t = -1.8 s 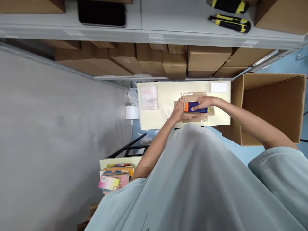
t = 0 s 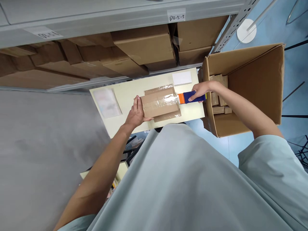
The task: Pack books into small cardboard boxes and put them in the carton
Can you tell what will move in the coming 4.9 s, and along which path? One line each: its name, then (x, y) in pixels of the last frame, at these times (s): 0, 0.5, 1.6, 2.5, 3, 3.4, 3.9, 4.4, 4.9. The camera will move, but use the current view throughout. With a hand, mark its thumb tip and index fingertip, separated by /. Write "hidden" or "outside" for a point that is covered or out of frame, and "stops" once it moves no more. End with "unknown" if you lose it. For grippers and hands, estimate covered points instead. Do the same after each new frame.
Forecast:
orange and blue tape dispenser: (192, 97) (195, 97) hidden outside outside outside stops
small cardboard box: (160, 103) (162, 103) (161, 103) (151, 110) (151, 110) (151, 110) (153, 104) (155, 103) (159, 104)
left hand: (157, 120)/(140, 96) (158, 119)/(143, 96) (159, 118)/(144, 97) (35, 32)/outside (31, 20)/outside (95, 108)/(99, 107) (152, 116)/(153, 105) (174, 110)/(172, 97) (147, 106)/(131, 99)
right hand: (187, 104)/(195, 100) (191, 98)/(199, 95) unknown

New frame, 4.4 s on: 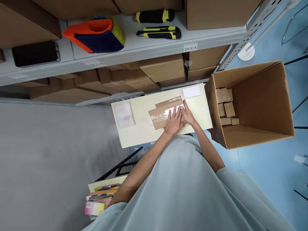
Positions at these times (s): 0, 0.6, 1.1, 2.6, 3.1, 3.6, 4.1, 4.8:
small cardboard box: (167, 114) (170, 115) (164, 116) (140, 125) (145, 122) (147, 122) (150, 120) (135, 125)
left hand: (185, 121)/(183, 109) (161, 117)/(147, 111) (140, 119)/(143, 109) (108, 125)/(127, 122) (126, 126)/(136, 125) (128, 126)/(131, 123) (131, 124)/(128, 122) (100, 125)/(108, 123)

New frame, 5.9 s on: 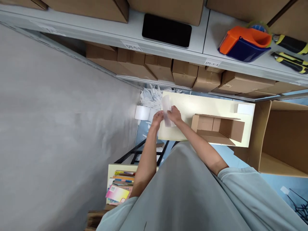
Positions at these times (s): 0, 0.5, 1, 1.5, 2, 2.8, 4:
book in translucent sleeve: (167, 111) (209, 131) (243, 139) (241, 139) (239, 143) (225, 132) (217, 130)
left hand: (164, 110)/(164, 111) (196, 128)/(194, 120) (241, 137)/(230, 129) (245, 141)/(230, 130) (242, 144)/(229, 132) (206, 135)/(199, 119) (208, 136)/(203, 123)
right hand: (168, 111)/(169, 110) (225, 134)/(221, 133) (263, 139)/(247, 140) (291, 153)/(278, 146) (248, 142)/(247, 134) (233, 128)/(226, 126) (226, 133)/(221, 126)

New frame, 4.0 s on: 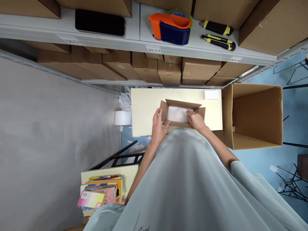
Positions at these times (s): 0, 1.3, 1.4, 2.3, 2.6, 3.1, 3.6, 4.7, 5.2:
small cardboard box: (182, 114) (184, 109) (184, 110) (184, 109) (183, 110) (183, 109) (183, 110) (181, 108) (181, 108)
left hand: (170, 121)/(162, 109) (176, 121)/(171, 112) (176, 123)/(171, 111) (172, 114)/(170, 105) (170, 111)/(170, 109) (170, 110)/(169, 109) (169, 109)/(170, 109) (166, 39)/(167, 25) (167, 49)/(166, 33)
right hand: (190, 116)/(186, 112) (194, 122)/(195, 114) (193, 124)/(194, 114) (199, 111)/(198, 104) (198, 110)/(196, 109) (197, 109)/(197, 109) (198, 109)/(196, 109) (171, 38)/(174, 23) (168, 43)/(174, 34)

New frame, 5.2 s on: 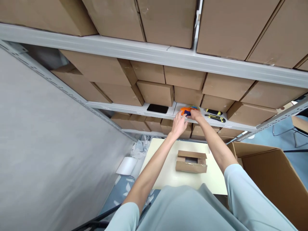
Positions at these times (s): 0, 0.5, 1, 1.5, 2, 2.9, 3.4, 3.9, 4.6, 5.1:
orange and blue tape dispenser: (189, 112) (192, 129) (196, 159) (194, 167) (193, 171) (199, 159) (197, 158) (195, 157) (195, 160) (195, 161)
small cardboard box: (192, 162) (192, 162) (192, 162) (192, 162) (192, 162) (192, 162) (192, 162) (192, 162) (187, 157) (189, 157)
left hand: (187, 121)/(187, 115) (182, 141)/(180, 133) (184, 158)/(186, 156) (183, 162)/(185, 161) (182, 165)/(182, 167) (173, 157)/(174, 158) (174, 157)/(174, 159) (174, 157)/(174, 158) (179, 160)/(177, 157) (190, 173)/(181, 152)
right hand: (187, 117)/(191, 113) (191, 136)/(195, 131) (195, 167)/(195, 160) (193, 175)/(193, 168) (191, 181)/(195, 177) (194, 166)/(202, 165) (192, 163)/(201, 163) (190, 161)/(199, 161) (189, 165)/(198, 165) (190, 167)/(197, 166)

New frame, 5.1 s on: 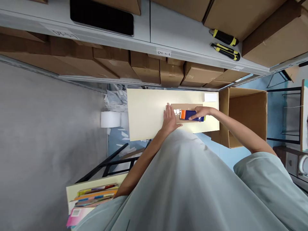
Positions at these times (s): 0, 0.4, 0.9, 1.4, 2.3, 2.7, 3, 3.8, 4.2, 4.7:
orange and blue tape dispenser: (192, 115) (195, 114) (210, 110) (222, 109) (211, 112) (213, 112) (217, 111) (186, 25) (182, 29) (189, 32)
left hand: (185, 124)/(172, 105) (186, 121)/(178, 104) (186, 121)/(175, 104) (186, 121)/(175, 104) (188, 121)/(175, 104) (187, 123)/(176, 105) (198, 127)/(195, 109) (196, 64)/(186, 30) (196, 62)/(183, 34) (185, 100)/(174, 85)
right hand: (188, 123)/(195, 119) (188, 121)/(194, 117) (205, 117)/(208, 115) (219, 116)/(221, 114) (210, 117)/(210, 115) (210, 116)/(210, 115) (215, 116)/(216, 113) (188, 40)/(188, 35) (186, 41)/(185, 33) (207, 83)/(205, 73)

